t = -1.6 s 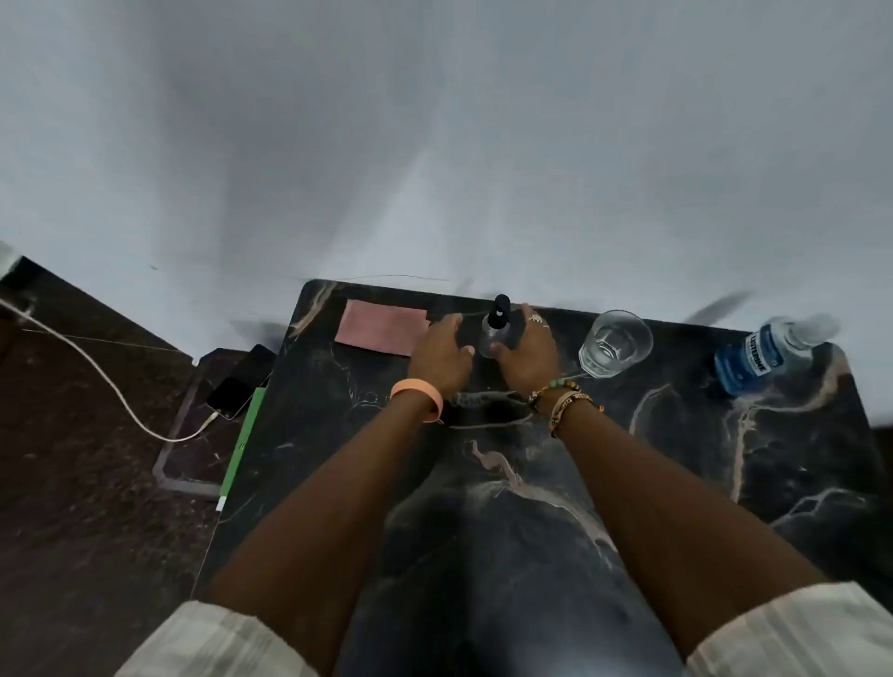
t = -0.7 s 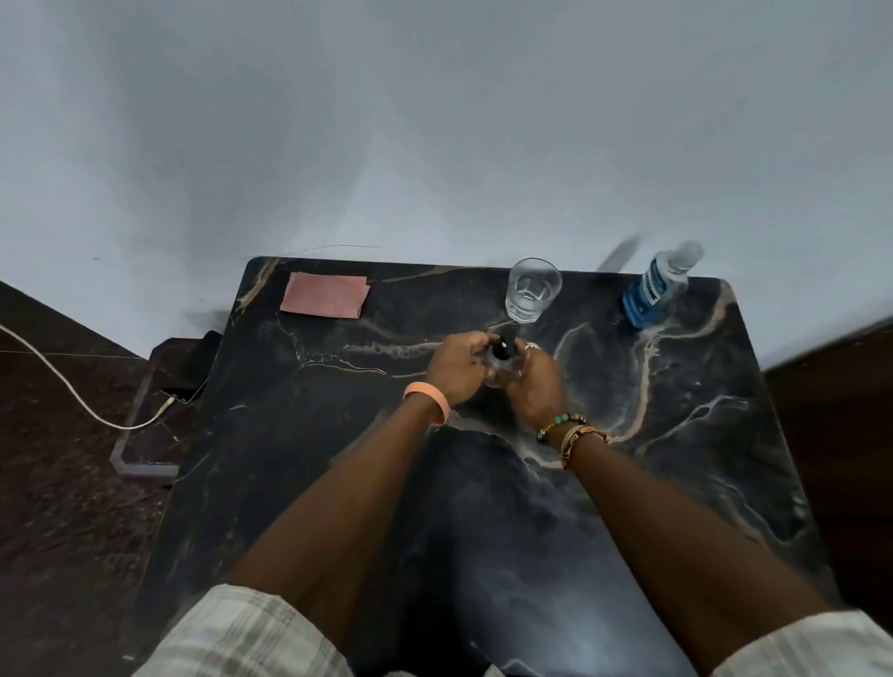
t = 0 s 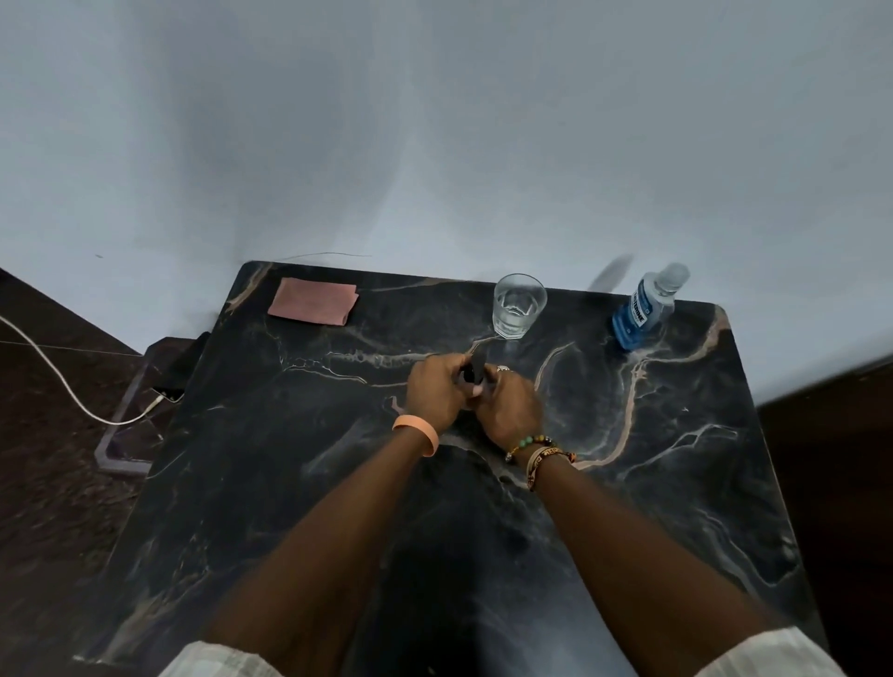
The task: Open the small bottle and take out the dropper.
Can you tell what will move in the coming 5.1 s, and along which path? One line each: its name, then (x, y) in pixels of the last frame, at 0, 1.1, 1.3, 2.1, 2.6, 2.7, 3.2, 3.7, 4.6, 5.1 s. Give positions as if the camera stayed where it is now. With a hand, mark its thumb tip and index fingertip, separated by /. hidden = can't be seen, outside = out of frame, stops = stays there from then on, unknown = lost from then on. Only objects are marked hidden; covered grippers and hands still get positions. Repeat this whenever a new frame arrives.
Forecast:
black-topped dropper with white tube: (473, 370) (474, 365) (474, 367) (473, 375) (474, 369) (474, 368) (474, 374) (475, 373) (474, 354) (472, 342)
left hand: (479, 391)/(481, 375) (487, 386)/(481, 369) (487, 390)/(488, 365) (487, 388)/(467, 349) (485, 389)/(478, 365) (489, 387)/(474, 356) (475, 395)/(480, 361) (483, 394)/(475, 357) (484, 373)/(470, 353) (481, 361)/(468, 335)
right hand: (469, 392)/(473, 376) (479, 388)/(482, 391) (473, 389)/(480, 390) (472, 390)/(473, 386) (473, 389)/(476, 388) (474, 389)/(478, 393) (467, 392)/(480, 395) (467, 389)/(472, 382) (457, 406)/(479, 369) (492, 369)/(489, 336)

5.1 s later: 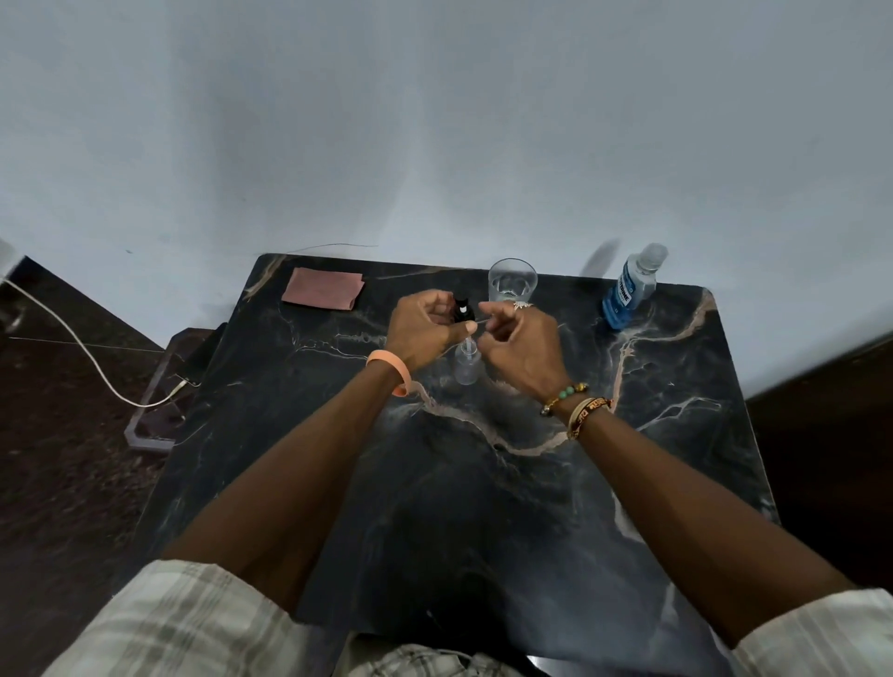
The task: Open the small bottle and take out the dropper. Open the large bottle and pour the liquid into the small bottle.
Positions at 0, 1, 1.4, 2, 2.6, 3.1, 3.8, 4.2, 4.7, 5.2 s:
black-topped dropper with white tube: (463, 311) (337, 388) (355, 399) (351, 402) (379, 388) stops
large bottle of blue mouthwash: (629, 293) (629, 293) (629, 293) (629, 293) (629, 293) (629, 293) (629, 293) (632, 287) (632, 300) (606, 374)
translucent white bottle cap: (652, 257) (652, 257) (652, 257) (652, 257) (652, 257) (652, 257) (652, 257) (652, 255) (654, 264) (624, 341)
left hand: (473, 330)/(461, 308) (360, 397)/(343, 386) (369, 405)/(355, 402) (366, 408)/(352, 393) (393, 362)/(356, 316) (569, 239)/(536, 210) (604, 308)/(595, 269) (601, 317)/(616, 282) (597, 300)/(618, 286) (574, 366)/(596, 359)
right hand: (482, 338)/(479, 309) (363, 385)/(357, 375) (373, 399)/(361, 390) (375, 406)/(362, 397) (436, 342)/(434, 335) (633, 266)/(626, 273) (646, 307)/(684, 290) (616, 292)/(657, 274) (620, 293)/(638, 286) (592, 372)/(610, 361)

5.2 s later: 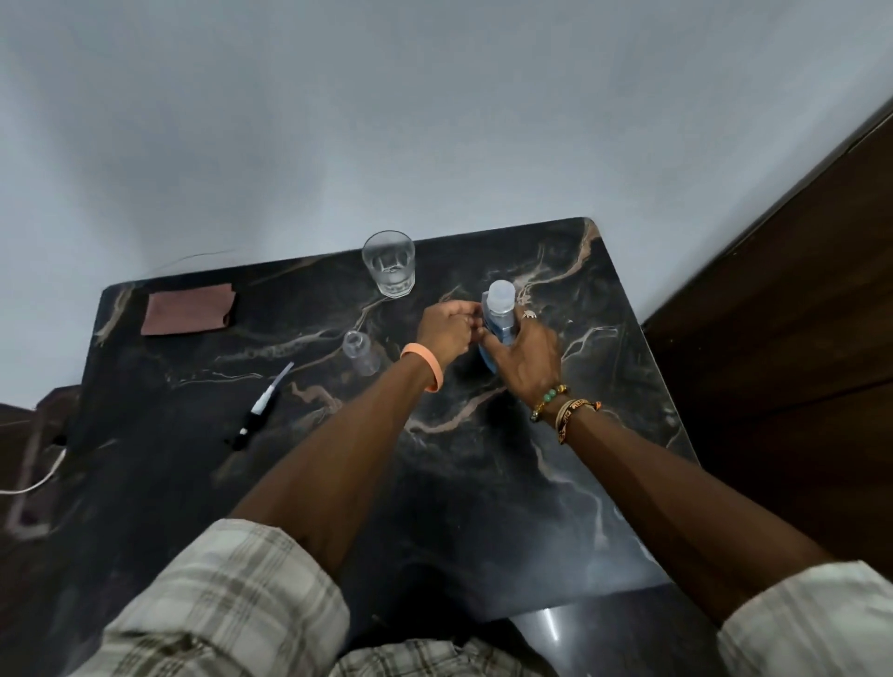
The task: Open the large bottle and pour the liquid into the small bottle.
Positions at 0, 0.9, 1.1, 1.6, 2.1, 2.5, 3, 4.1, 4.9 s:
large bottle of blue mouthwash: (498, 331) (504, 350) (508, 351) (505, 354) stops
translucent white bottle cap: (501, 296) (507, 319) stops
left hand: (464, 331)/(484, 319) (491, 318)/(487, 290) (508, 329)/(504, 295) (510, 333)/(515, 299) (518, 338)/(517, 306) (517, 341)/(515, 302) (512, 340)/(512, 310) (523, 341)/(518, 299) (515, 337)/(521, 310)
right hand: (482, 333)/(498, 317) (488, 343)/(506, 332) (491, 342)/(506, 333) (488, 342)/(503, 341) (493, 344)/(504, 333) (493, 342)/(506, 331) (489, 344)/(505, 331) (493, 345)/(503, 332) (490, 344)/(504, 339)

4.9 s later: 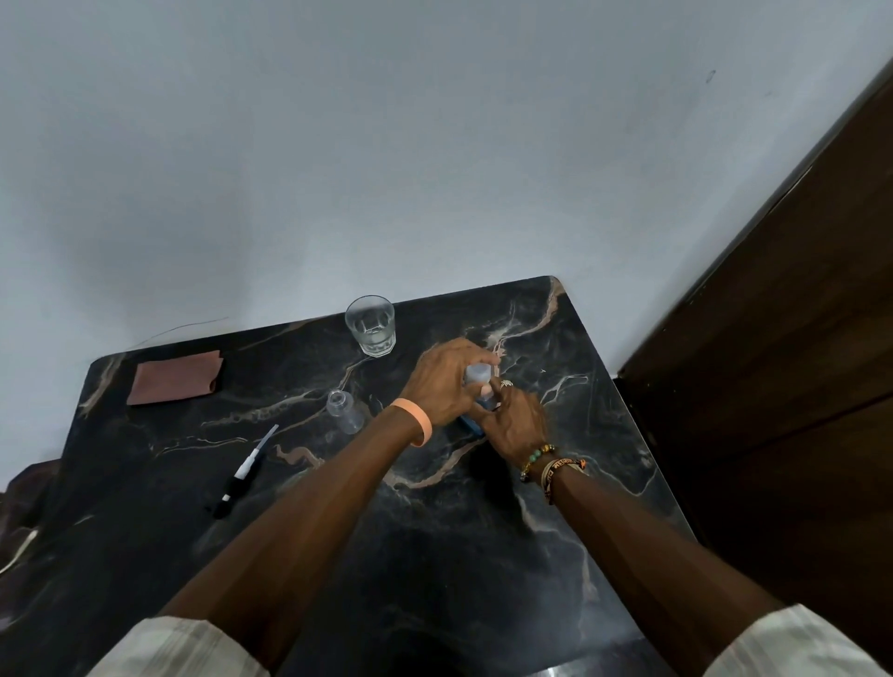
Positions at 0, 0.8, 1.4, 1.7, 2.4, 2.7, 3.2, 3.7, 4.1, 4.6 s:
translucent white bottle cap: (479, 373) (477, 371) (477, 370) (477, 370) (477, 369) (477, 369) (478, 369) (485, 346) (541, 409) (532, 467)
left hand: (488, 389)/(492, 363) (491, 399)/(487, 338) (489, 390)/(486, 354) (483, 390)/(482, 349) (489, 393)/(479, 345) (482, 389)/(483, 356) (486, 391)/(479, 363) (500, 364)/(485, 336) (548, 425)/(542, 402) (535, 472)/(530, 468)
right hand: (466, 397)/(480, 391) (470, 394)/(483, 383) (465, 396)/(477, 380) (467, 396)/(482, 380) (467, 396)/(479, 384) (464, 398)/(476, 390) (465, 423)/(480, 379) (473, 415)/(483, 361) (550, 411)/(546, 398) (541, 463)/(531, 461)

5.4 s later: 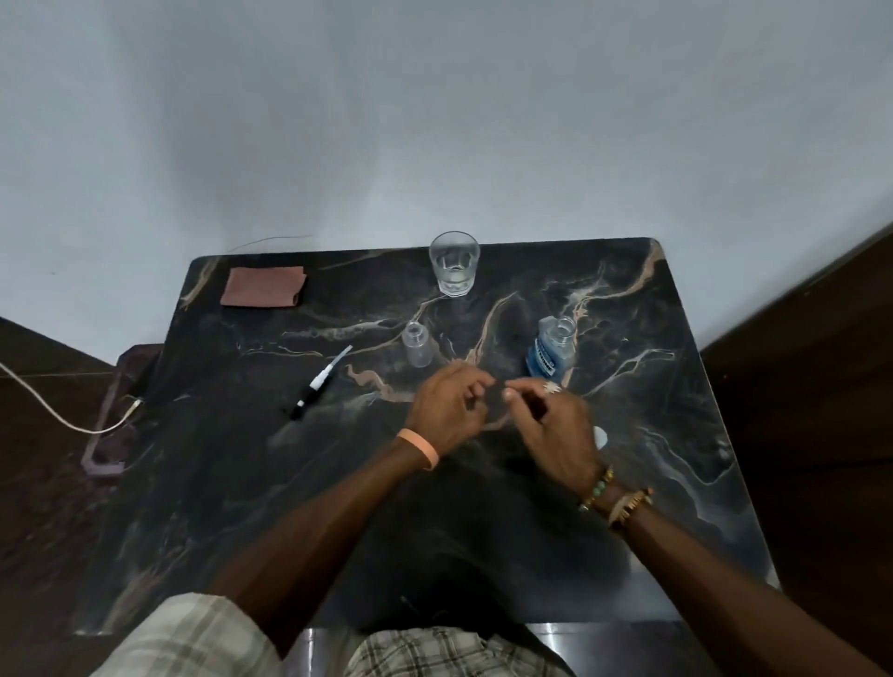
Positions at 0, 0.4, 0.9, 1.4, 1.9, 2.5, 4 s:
small clear bottle: (417, 345) (417, 345) (419, 338) (457, 276) (491, 266) (498, 288) (440, 172)
large bottle of blue mouthwash: (551, 352) (551, 352) (551, 352) (551, 352) (551, 352) (551, 352) (509, 161)
left hand: (482, 398)/(488, 388) (384, 351)/(373, 321) (416, 344)/(414, 328) (472, 301)/(458, 268) (511, 290)/(491, 261) (515, 313)/(494, 291) (457, 199)/(421, 159)
right hand: (509, 394)/(501, 389) (422, 345)/(433, 320) (419, 349)/(413, 326) (456, 298)/(459, 264) (489, 288)/(494, 255) (538, 346)/(599, 282) (503, 181)/(517, 147)

